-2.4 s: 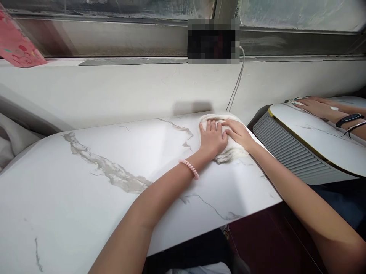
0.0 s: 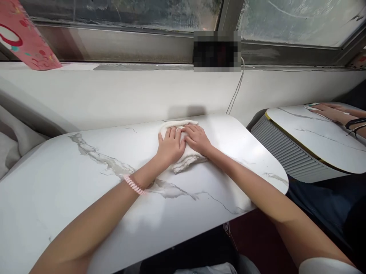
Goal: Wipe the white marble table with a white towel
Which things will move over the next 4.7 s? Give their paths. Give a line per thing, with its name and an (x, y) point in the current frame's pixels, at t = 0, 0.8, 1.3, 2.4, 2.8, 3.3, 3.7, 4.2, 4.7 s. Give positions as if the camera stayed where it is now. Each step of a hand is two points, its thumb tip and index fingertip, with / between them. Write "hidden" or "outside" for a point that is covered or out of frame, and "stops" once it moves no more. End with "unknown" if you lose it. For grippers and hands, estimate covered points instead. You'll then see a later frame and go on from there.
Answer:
white towel: (183, 145) (148, 202) (141, 150) (98, 206) (46, 251) (69, 164) (68, 146) (17, 202) outside
left hand: (183, 138)/(181, 129) (149, 190)/(150, 170) (140, 142)/(143, 134) (95, 197)/(103, 174) (47, 234)/(57, 203) (65, 157)/(77, 146) (63, 140)/(72, 131) (7, 191)/(28, 172) outside
right hand: (186, 136)/(180, 132) (157, 183)/(145, 175) (144, 140)/(138, 137) (99, 196)/(95, 183) (46, 233)/(43, 218) (66, 157)/(67, 150) (66, 140)/(66, 135) (16, 192)/(22, 179) outside

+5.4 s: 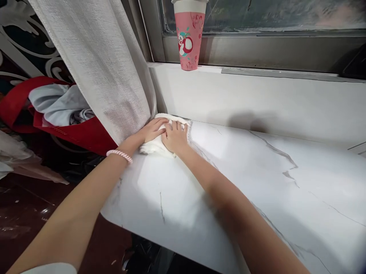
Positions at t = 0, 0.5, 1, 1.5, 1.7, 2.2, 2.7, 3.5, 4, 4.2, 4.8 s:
white towel: (165, 135) (173, 135) (160, 189) (180, 187) (192, 159) (223, 137) (229, 169) (263, 188) (262, 149) (267, 150) (312, 223)
left hand: (166, 129)/(169, 123) (174, 130)/(177, 123) (162, 178)/(166, 163) (180, 176)/(181, 161) (195, 152)/(194, 142) (226, 128)/(223, 122) (231, 161)/(229, 149) (267, 180)/(263, 163) (267, 140)/(266, 133) (272, 143)/(269, 134) (315, 210)/(305, 186)
right hand: (165, 132)/(166, 125) (175, 133)/(175, 126) (164, 186)/(164, 167) (182, 184)/(178, 167) (196, 157)/(192, 145) (228, 133)/(223, 125) (237, 167)/(229, 154) (273, 185)/(259, 168) (271, 143)/(261, 135) (276, 145)/(266, 136) (329, 220)/(309, 192)

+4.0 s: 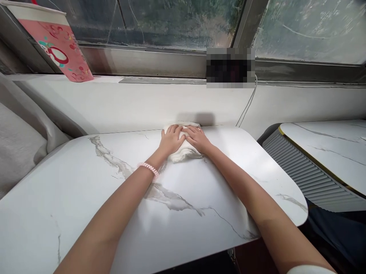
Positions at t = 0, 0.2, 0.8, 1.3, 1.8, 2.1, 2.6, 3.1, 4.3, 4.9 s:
white towel: (184, 142) (187, 143) (211, 187) (227, 206) (215, 152) (220, 141) (237, 152) (278, 194) (234, 138) (240, 155)
left hand: (184, 135)/(184, 129) (186, 136)/(186, 130) (211, 177)/(207, 162) (228, 195)/(220, 174) (218, 145)/(214, 137) (223, 134)/(219, 128) (238, 144)/(232, 136) (284, 188)/(272, 169) (235, 130)/(232, 126) (240, 148)/(235, 139)
right hand: (187, 136)/(181, 131) (190, 136)/(185, 131) (215, 181)/(206, 166) (232, 201)/(220, 181) (219, 145)/(213, 139) (224, 135)/(218, 130) (241, 146)/(232, 138) (285, 192)/(272, 173) (236, 131)/(231, 127) (243, 149)/(235, 142)

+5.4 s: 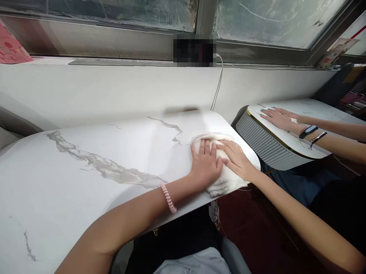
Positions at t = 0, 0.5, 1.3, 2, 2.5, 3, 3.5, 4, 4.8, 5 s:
white towel: (218, 164) (200, 164) (179, 127) (177, 149) (181, 188) (159, 167) (145, 135) (141, 131) (134, 184) (121, 203)
left hand: (220, 156)/(214, 144) (203, 157)/(199, 144) (178, 118)/(179, 114) (176, 142)/(174, 132) (182, 178)/(179, 160) (157, 160)/(159, 147) (142, 128)/(144, 121) (138, 124)/(139, 118) (132, 176)/(135, 159) (120, 194)/(126, 172)
right hand: (221, 159)/(214, 148) (203, 157)/(198, 147) (180, 119)/(176, 114) (179, 142)/(173, 134) (183, 181)/(174, 165) (161, 160)/(156, 150) (146, 129)/(142, 124) (143, 124)/(138, 120) (135, 180)/(131, 164) (121, 200)/(119, 179)

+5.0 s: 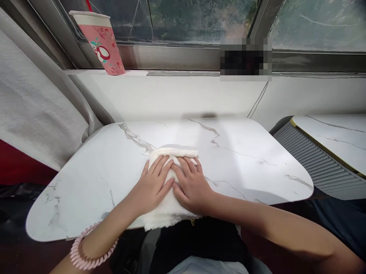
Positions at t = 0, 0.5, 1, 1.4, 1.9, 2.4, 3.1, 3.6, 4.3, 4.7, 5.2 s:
white towel: (172, 186) (153, 179) (154, 142) (152, 132) (148, 134) (124, 177) (103, 188) (115, 144) (115, 137) (89, 169) (80, 204)
left hand: (172, 179)/(174, 162) (155, 171)/(159, 156) (156, 131)/(160, 130) (152, 122)/(156, 120) (146, 126)/(150, 122) (122, 167)/(128, 156) (96, 173)/(109, 161) (110, 135)/(118, 131) (109, 130)/(116, 125) (82, 157)/(93, 150) (68, 192)/(82, 176)
right hand: (173, 184)/(170, 166) (156, 175)/(154, 161) (155, 139)/(156, 131) (153, 128)/(152, 122) (149, 130)/(148, 123) (122, 174)/(126, 157) (97, 182)/(104, 165) (108, 141)/(114, 133) (108, 135)/(113, 128) (81, 168)/(88, 153) (65, 208)/(72, 183)

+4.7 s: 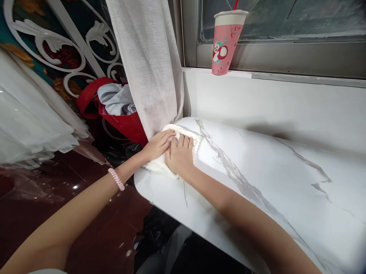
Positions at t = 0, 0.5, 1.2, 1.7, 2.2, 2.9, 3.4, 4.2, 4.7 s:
white towel: (172, 151) (163, 178) (190, 133) (198, 127) (201, 137) (194, 186) (211, 171) (232, 137) (237, 158)
left hand: (172, 140)/(177, 136) (161, 165)/(168, 155) (189, 125)/(193, 122) (198, 119)/(201, 116) (200, 129)/(204, 126) (193, 175)/(197, 162) (210, 160)/(212, 153) (231, 127)/(234, 124) (236, 149)/(239, 143)
right hand: (169, 148)/(174, 137) (157, 177)/(163, 159) (187, 130)/(190, 123) (196, 123)/(199, 118) (200, 135)/(202, 128) (195, 186)/(194, 168) (212, 169)/(208, 156) (233, 132)/(230, 127) (241, 156)/(236, 147)

